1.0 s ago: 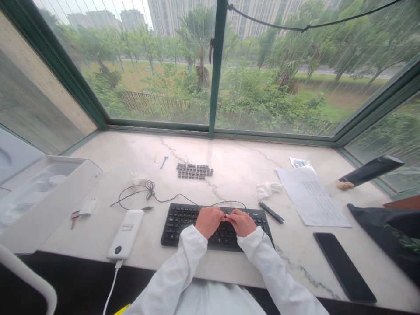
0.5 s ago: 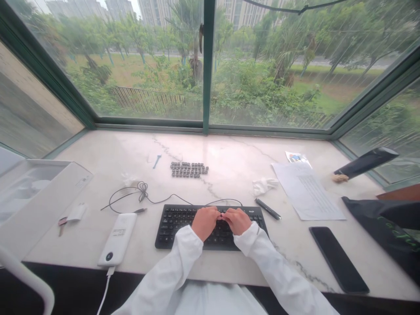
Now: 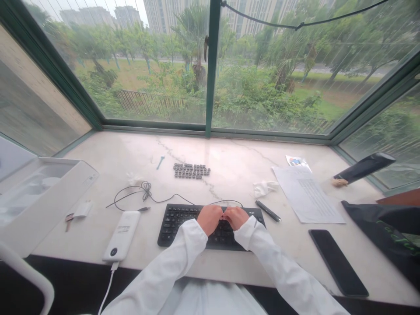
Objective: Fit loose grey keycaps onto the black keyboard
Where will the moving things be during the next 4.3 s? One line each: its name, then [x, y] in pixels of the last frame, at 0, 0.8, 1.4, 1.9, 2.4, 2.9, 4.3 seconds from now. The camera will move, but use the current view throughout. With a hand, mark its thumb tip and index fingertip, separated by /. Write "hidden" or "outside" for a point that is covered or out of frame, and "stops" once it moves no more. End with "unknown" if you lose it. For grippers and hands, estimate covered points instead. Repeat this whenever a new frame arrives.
dark grey keycap: [209, 171] [209, 171] [209, 171] [209, 171] [209, 171] [209, 169] [223, 222]
left hand: [221, 215]/[219, 220] [216, 224]/[219, 222] [214, 227]/[217, 225] [204, 228]/[208, 227] [203, 225]/[207, 224] [198, 225]/[202, 223] [223, 223]/[225, 221]
right hand: [224, 215]/[224, 222] [228, 222]/[222, 216] [220, 187]/[219, 186] [213, 170]/[211, 168] [213, 171]/[211, 166] [212, 170]/[211, 169] [226, 224]/[226, 223]

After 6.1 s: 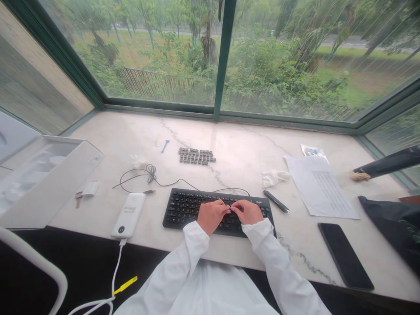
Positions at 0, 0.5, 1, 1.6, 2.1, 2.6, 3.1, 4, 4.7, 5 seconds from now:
dark grey keycap: [214, 160] [214, 160] [214, 160] [214, 160] [214, 160] [215, 161] [227, 192] [225, 211] stops
left hand: [230, 210]/[229, 210] [230, 208]/[229, 212] [228, 208]/[229, 210] [222, 210]/[222, 209] [218, 215]/[221, 211] [208, 213]/[213, 207] [214, 211]/[219, 206] [219, 212]/[221, 211] [224, 214]/[226, 212] [224, 215]/[226, 212]
right hand: [233, 207]/[232, 209] [234, 208]/[234, 209] [234, 209]/[233, 210] [243, 202]/[242, 204] [220, 164]/[221, 161] [216, 162]/[217, 159] [228, 194]/[229, 191] [228, 215]/[227, 212] stops

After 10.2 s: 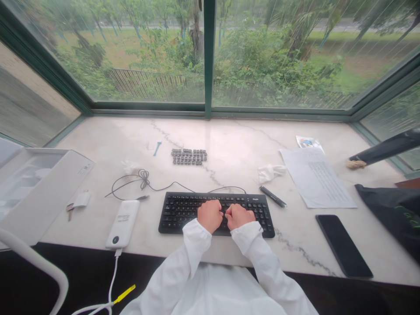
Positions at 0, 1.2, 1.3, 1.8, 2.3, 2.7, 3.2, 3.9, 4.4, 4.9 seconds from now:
dark grey keycap: [204, 151] [204, 151] [204, 151] [204, 151] [204, 151] [207, 149] [215, 190] [217, 203] stops
left hand: [219, 213]/[219, 211] [206, 210]/[205, 214] [206, 209]/[204, 213] [200, 211]/[201, 216] [191, 212]/[193, 216] [192, 212]/[193, 217] [203, 210]/[203, 207] [218, 206]/[217, 204] stops
right hand: [229, 215]/[229, 216] [226, 197]/[226, 200] [225, 185]/[226, 186] [208, 148]/[212, 150] [204, 148]/[211, 153] [209, 148]/[213, 152] [216, 188]/[219, 191] [220, 202]/[222, 204] stops

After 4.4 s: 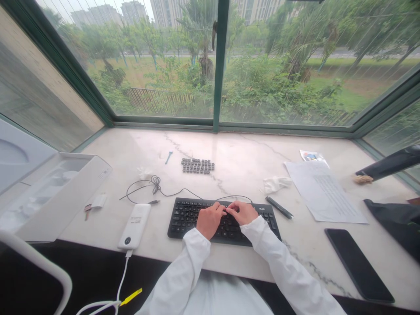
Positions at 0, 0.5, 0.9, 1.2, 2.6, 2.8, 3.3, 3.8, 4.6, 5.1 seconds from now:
left hand: [226, 213]/[224, 210] [226, 212]/[224, 212] [225, 211]/[225, 214] [224, 211]/[224, 215] [224, 211]/[224, 214] [224, 211]/[224, 214] [222, 211]/[224, 214] [223, 214]/[223, 213] [223, 212]/[225, 216] [213, 215]/[216, 218]
right hand: [229, 209]/[229, 209] [229, 209]/[229, 210] [229, 210]/[230, 211] [229, 210]/[230, 212] [230, 210]/[229, 210] [230, 210]/[230, 211] [228, 211]/[229, 212] [237, 209]/[237, 211] [229, 184]/[229, 185] [217, 165]/[216, 162]

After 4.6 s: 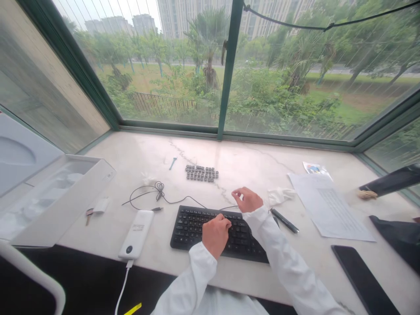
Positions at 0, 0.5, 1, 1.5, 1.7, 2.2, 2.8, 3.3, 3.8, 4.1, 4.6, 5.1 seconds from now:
dark grey keycap: [213, 169] [213, 169] [215, 168] [213, 168] [217, 166] [224, 213] [226, 219] stops
left hand: [228, 223]/[230, 227] [219, 226]/[221, 229] [212, 226]/[216, 228] [209, 225]/[213, 226] [208, 223]/[211, 224] [222, 223]/[222, 217] [225, 224]/[225, 221] [226, 223]/[226, 220] [223, 222]/[225, 219] [223, 220]/[225, 219] [221, 219]/[222, 218] [225, 223]/[226, 219]
right hand: [234, 194]/[234, 195] [222, 173]/[220, 170] [215, 167]/[218, 168] [214, 165]/[218, 169] [218, 166]/[220, 168] [227, 213]/[229, 217] [227, 219]/[229, 221] stops

